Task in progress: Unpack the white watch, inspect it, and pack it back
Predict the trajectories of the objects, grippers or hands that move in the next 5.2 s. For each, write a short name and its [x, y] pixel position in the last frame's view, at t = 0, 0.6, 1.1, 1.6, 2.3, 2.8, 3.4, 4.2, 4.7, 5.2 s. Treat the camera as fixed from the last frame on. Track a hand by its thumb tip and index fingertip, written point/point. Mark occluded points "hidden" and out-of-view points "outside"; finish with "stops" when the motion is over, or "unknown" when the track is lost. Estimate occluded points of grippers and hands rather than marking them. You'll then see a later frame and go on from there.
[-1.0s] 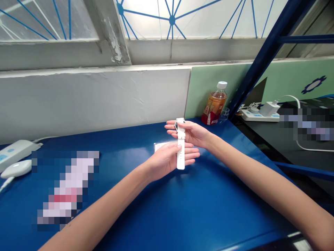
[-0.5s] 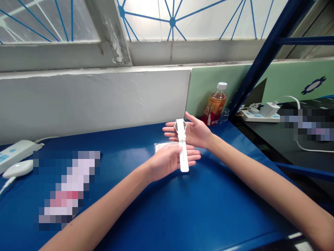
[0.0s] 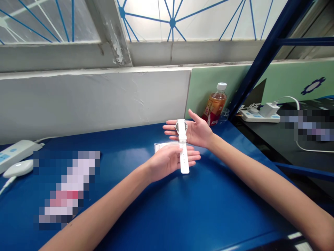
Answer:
white wristwatch: [183, 139] [185, 137] [183, 134] [180, 134] [179, 131] [179, 131] [178, 131] [191, 142] [187, 145] [187, 145]
left hand: [184, 149]/[195, 149] [187, 147]/[197, 147] [185, 144]/[194, 143] [170, 141]/[182, 141] [178, 136]/[185, 137] [175, 136]/[182, 143] [175, 140]/[176, 142] [175, 155]/[174, 143] [174, 156]/[175, 144] [176, 158]/[174, 144]
right hand: [187, 111]/[167, 123] [193, 105]/[170, 118] [190, 116]/[172, 112] [190, 134]/[174, 116] [177, 119]/[176, 129] [186, 109]/[172, 118] [181, 122]/[175, 126] [197, 140]/[194, 139] [193, 150]/[187, 146] [193, 149]/[187, 146]

